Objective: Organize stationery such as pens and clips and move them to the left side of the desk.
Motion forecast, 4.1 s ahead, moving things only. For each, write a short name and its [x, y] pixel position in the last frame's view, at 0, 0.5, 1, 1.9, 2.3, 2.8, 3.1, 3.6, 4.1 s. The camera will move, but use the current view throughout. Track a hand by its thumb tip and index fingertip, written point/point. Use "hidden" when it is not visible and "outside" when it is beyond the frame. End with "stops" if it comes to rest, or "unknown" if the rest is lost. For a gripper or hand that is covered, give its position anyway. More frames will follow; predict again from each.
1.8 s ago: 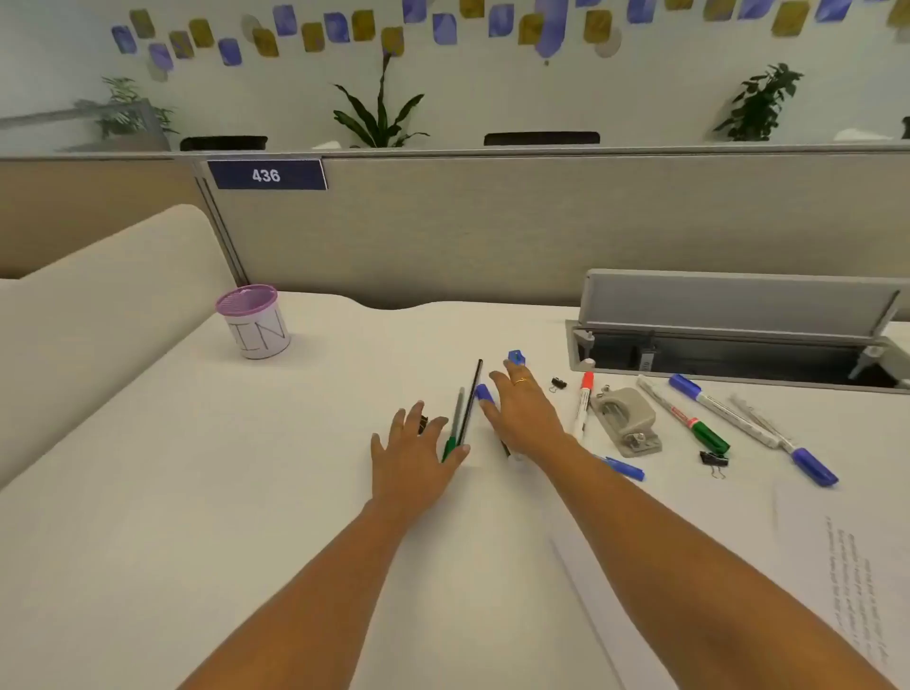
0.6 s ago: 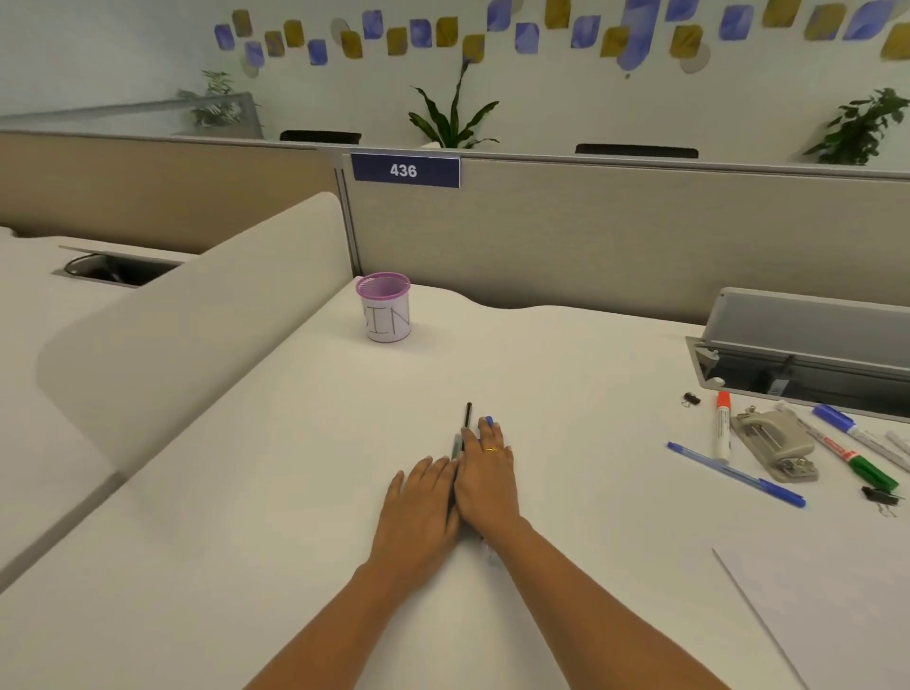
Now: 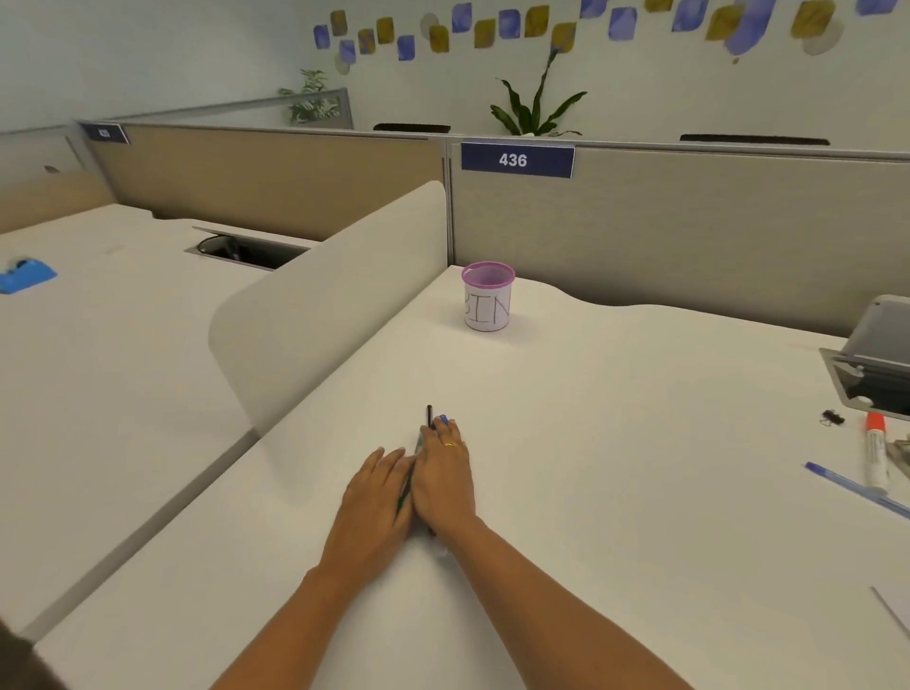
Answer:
black pencil: [429, 418] [424, 455] stops
black binder clip: hidden [391, 478] [369, 483] stops
blue ballpoint pen: [862, 491] [862, 491] [862, 491] outside [699, 448] [741, 500] [727, 489] [625, 476] [511, 444]
white marker with red cap: [876, 452] [876, 452] [876, 452] [884, 433] [788, 428] [743, 414] [743, 414] [701, 413] [581, 454]
small black binder clip: [832, 418] [832, 418] [832, 418] [832, 418] [802, 405] [783, 406] [762, 419] hidden hidden
left hand: [409, 479]/[414, 446] [397, 468]/[396, 448] [498, 463]/[477, 422] [696, 481]/[677, 446] [712, 475]/[694, 435] [767, 491]/[751, 458] [741, 486]/[726, 451] [597, 489]/[608, 475] [487, 482]/[491, 479]
right hand: [430, 445]/[424, 419] [448, 433]/[438, 413] [511, 470]/[506, 444] [803, 460]/[833, 438] [736, 451]/[743, 432] [805, 420]/[786, 384] [769, 423]/[761, 404] [717, 429]/[687, 398] [575, 446]/[559, 422]

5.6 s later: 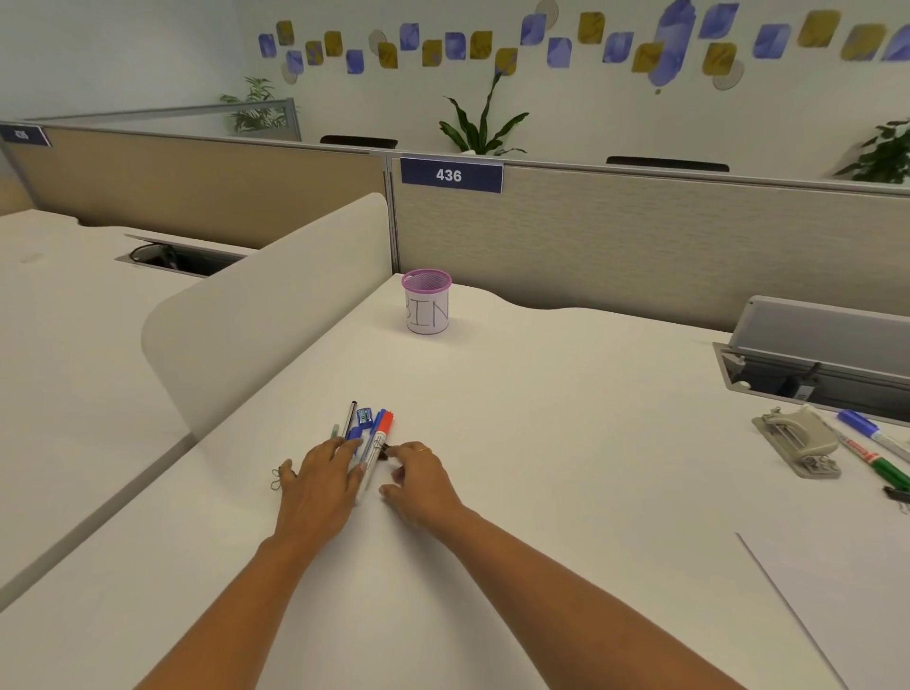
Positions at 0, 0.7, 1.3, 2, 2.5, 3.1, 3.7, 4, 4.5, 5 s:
white marker with green cap: [867, 457] [867, 457] [867, 457] [865, 450] [863, 458] outside [835, 423] [677, 467] [493, 487] [389, 471]
pair of blue-capped white markers: [882, 437] [882, 437] [882, 437] [906, 463] outside outside [863, 442] [755, 470] [564, 465] [436, 456]
black binder clip: [897, 495] [897, 495] [875, 495] [853, 495] [867, 476] [884, 454] [744, 473] stops
left hand: [356, 457]/[354, 432] [517, 494]/[512, 471] [785, 502]/[770, 482] outside/[888, 456] [878, 473]/[883, 462] outside [837, 374]/[812, 385] [678, 412]/[665, 441] [504, 440]/[480, 458] [398, 431]/[379, 428]
right hand: [379, 482]/[384, 445] [556, 503]/[566, 474] [884, 502]/[885, 486] outside outside outside [870, 446]/[855, 436] [766, 479]/[750, 464] [582, 478]/[568, 463] [432, 463]/[448, 437]

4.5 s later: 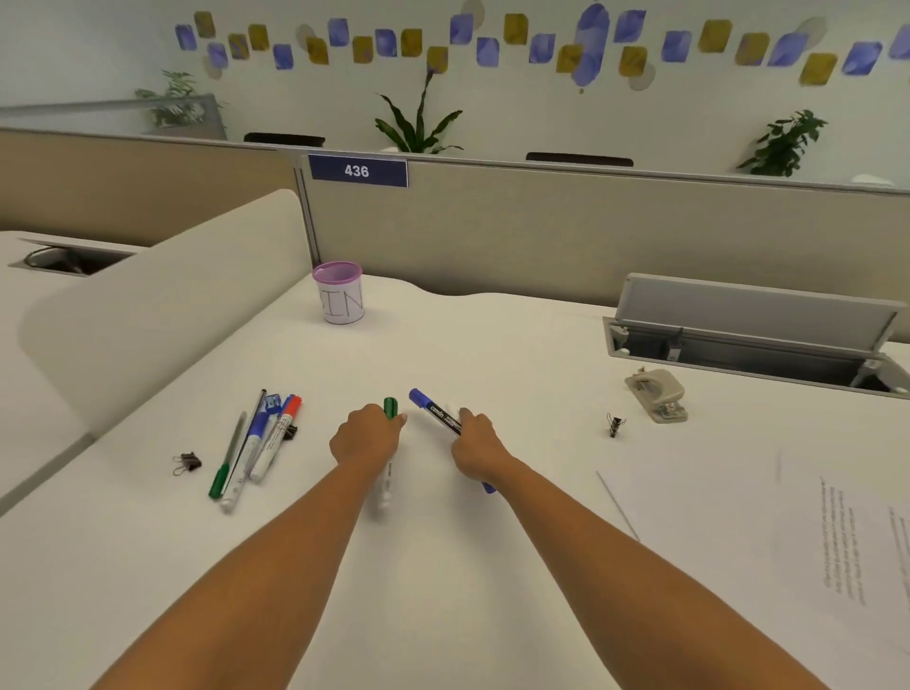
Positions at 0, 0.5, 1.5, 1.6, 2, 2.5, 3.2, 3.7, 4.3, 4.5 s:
white marker with green cap: [387, 452] [277, 445] [266, 415] [250, 446] stops
pair of blue-capped white markers: [455, 430] [339, 432] [312, 402] [307, 438] [307, 438] [307, 438] [307, 438] [307, 438] [279, 437] [281, 433]
black binder clip: [614, 425] [614, 425] [614, 425] [614, 425] hidden hidden [361, 444] [319, 450] [295, 455] [292, 456]
left hand: [399, 412]/[380, 431] [301, 412]/[285, 411] [338, 431]/[329, 408] [369, 438]/[364, 414] [403, 453]/[398, 426] [398, 453]/[395, 428] [281, 451]/[274, 425] [261, 455]/[264, 432] [249, 449]/[249, 426] [282, 441]/[280, 414]
right hand: [466, 438]/[458, 427] [332, 438]/[351, 414] [380, 432]/[381, 419] [424, 428]/[424, 416] [589, 429]/[598, 413] [533, 425]/[522, 410] [349, 446]/[356, 428] [322, 455]/[326, 433] [296, 459]/[306, 429] [293, 453]/[320, 428]

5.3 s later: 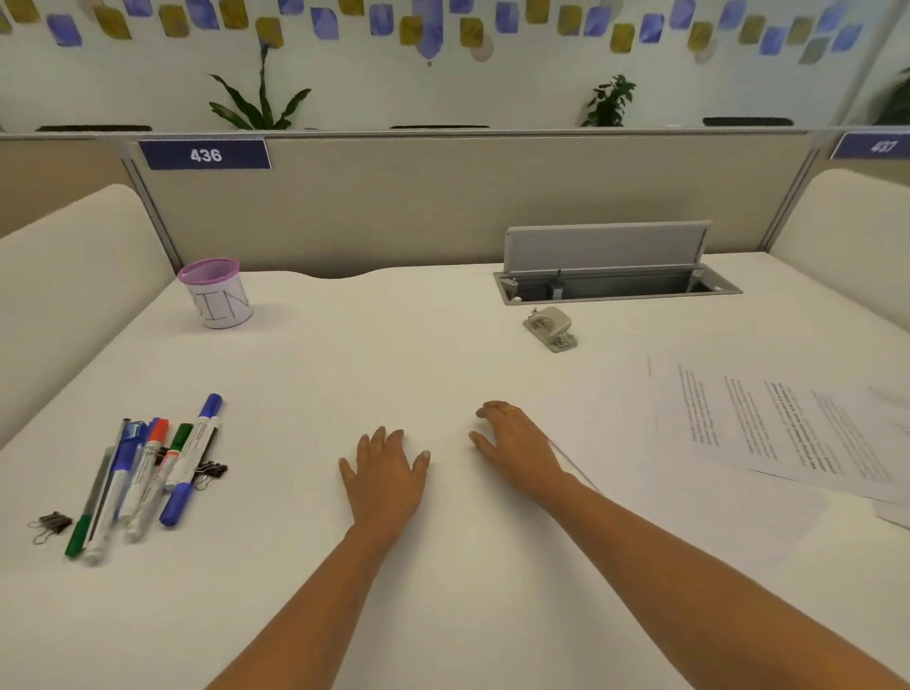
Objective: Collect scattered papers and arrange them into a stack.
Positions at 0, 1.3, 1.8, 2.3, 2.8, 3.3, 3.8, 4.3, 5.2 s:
printed white paper sheet: [668, 469] [693, 487] [693, 476] [691, 478] [691, 475] [690, 470] [697, 445] [717, 414] [713, 438]
printed white paper sheet: [779, 423] [843, 417] [840, 424] [849, 406] [821, 422] [759, 425] [766, 409] [783, 384] [794, 361]
left hand: [421, 447]/[395, 426] [612, 449]/[549, 414] [611, 448]/[559, 418] [605, 445]/[546, 421] [601, 432]/[568, 413] [594, 431]/[571, 412] [588, 374]/[574, 365] [705, 305]/[693, 303] [703, 372]/[679, 364]
right hand: [473, 430]/[477, 409] [711, 455]/[705, 414] [726, 450]/[709, 422] [752, 444]/[729, 411] [732, 384]/[723, 395] [754, 406]/[770, 376] [765, 385]/[773, 384] [747, 386]/[729, 369] [753, 419]/[732, 402]

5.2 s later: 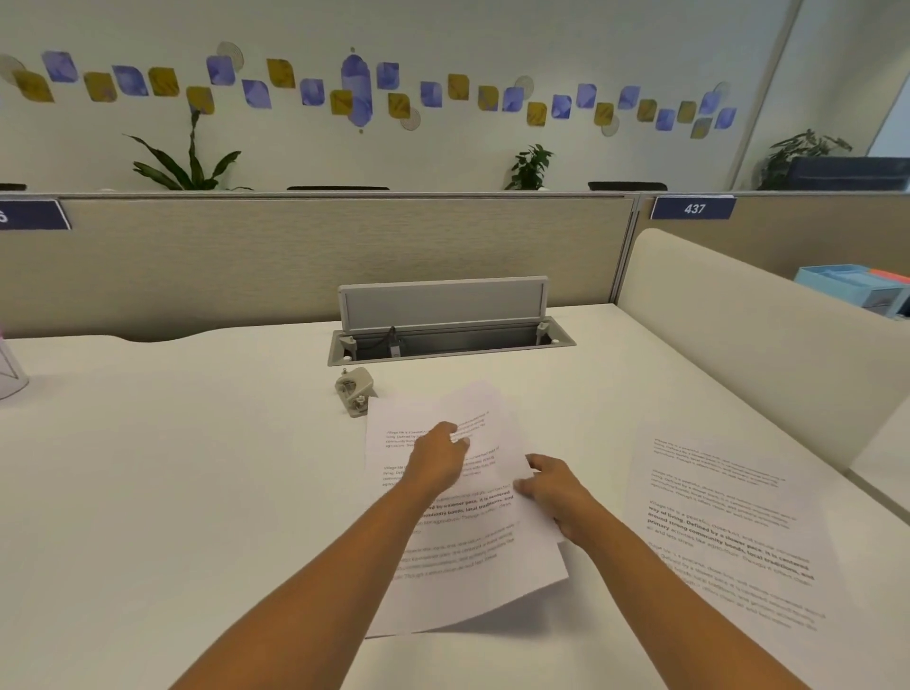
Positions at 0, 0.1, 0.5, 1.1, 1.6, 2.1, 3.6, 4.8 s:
printed white paper sheet: [458, 512] [467, 508] [495, 459] [535, 493] [541, 501] [523, 497] [394, 510] hidden
printed white paper sheet: [508, 427] [497, 390] hidden hidden hidden hidden hidden hidden
printed white paper sheet: [728, 529] [728, 529] [728, 529] [736, 542] [759, 557] [737, 526] [492, 500] [349, 347]
left hand: [463, 437]/[454, 427] [431, 442]/[434, 434] [430, 455]/[428, 448] [477, 477]/[475, 463] [479, 482]/[480, 471] [462, 479]/[463, 469] [399, 477]/[405, 485] [311, 391]/[313, 374]
right hand: [518, 485]/[507, 466] [529, 481]/[520, 459] [563, 466]/[556, 447] [736, 527]/[763, 511] [744, 556]/[844, 555] [769, 504]/[804, 476] [543, 480]/[572, 450] [446, 369]/[446, 356]

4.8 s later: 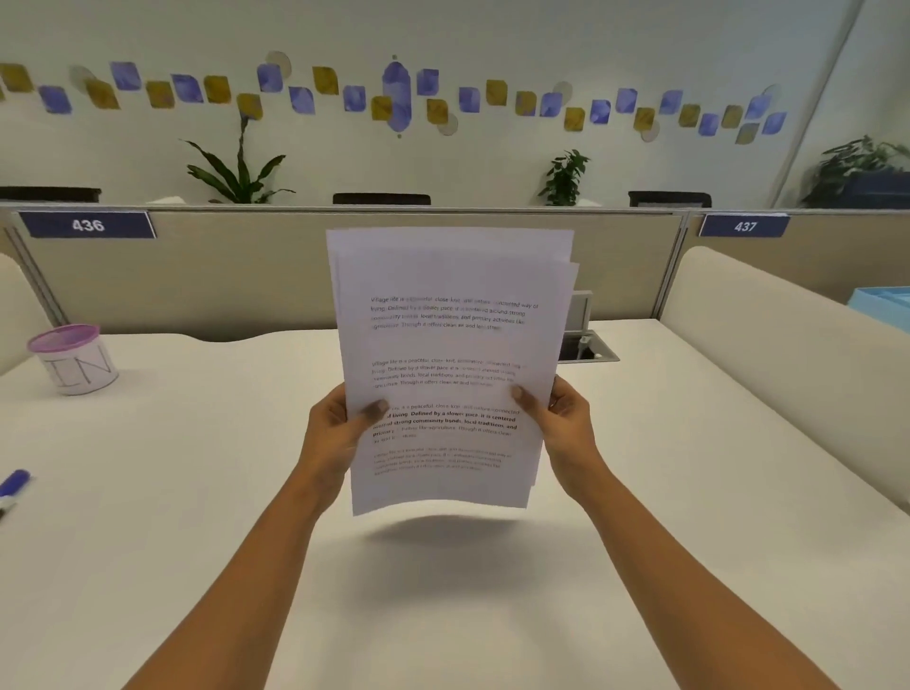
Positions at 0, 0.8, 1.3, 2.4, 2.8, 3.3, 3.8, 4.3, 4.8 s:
printed white paper sheet: [446, 373] [436, 407] [423, 406] [433, 403] [430, 427] [430, 432] [435, 436] [440, 434] [420, 420]
left hand: [390, 403]/[391, 387] [389, 426]/[390, 418] [380, 437]/[381, 428] [327, 436]/[324, 417] [336, 439]/[332, 418] [339, 435]/[336, 421] [340, 440]/[339, 427] [346, 453]/[350, 440] [346, 446]/[350, 434]
right hand: [512, 388]/[510, 374] [485, 424]/[487, 411] [482, 458]/[481, 446] [527, 421]/[525, 410] [533, 421]/[533, 413] [527, 431]/[528, 417] [526, 439]/[526, 428] [526, 451]/[528, 438] [527, 462]/[543, 467]

